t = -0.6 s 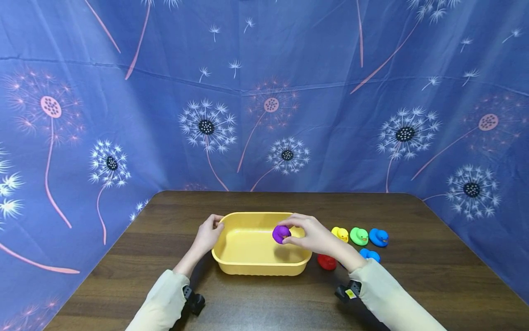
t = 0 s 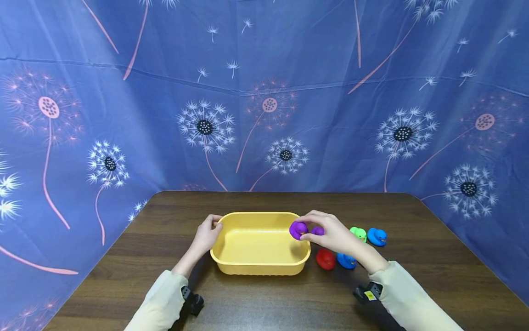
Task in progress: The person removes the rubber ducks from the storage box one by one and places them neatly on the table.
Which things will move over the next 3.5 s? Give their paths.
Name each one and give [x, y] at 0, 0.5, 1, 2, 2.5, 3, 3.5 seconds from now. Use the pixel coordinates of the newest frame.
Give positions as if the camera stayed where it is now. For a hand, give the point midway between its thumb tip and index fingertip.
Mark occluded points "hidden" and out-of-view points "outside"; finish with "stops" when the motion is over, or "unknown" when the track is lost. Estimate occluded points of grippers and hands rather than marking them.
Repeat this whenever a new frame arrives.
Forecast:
purple rubber duck: [298, 230] [317, 228] [335, 227] [368, 237] [383, 246] [389, 256] [389, 258]
right hand: [304, 233] [324, 229] [342, 230] [376, 240] [393, 248] [398, 257] [396, 260]

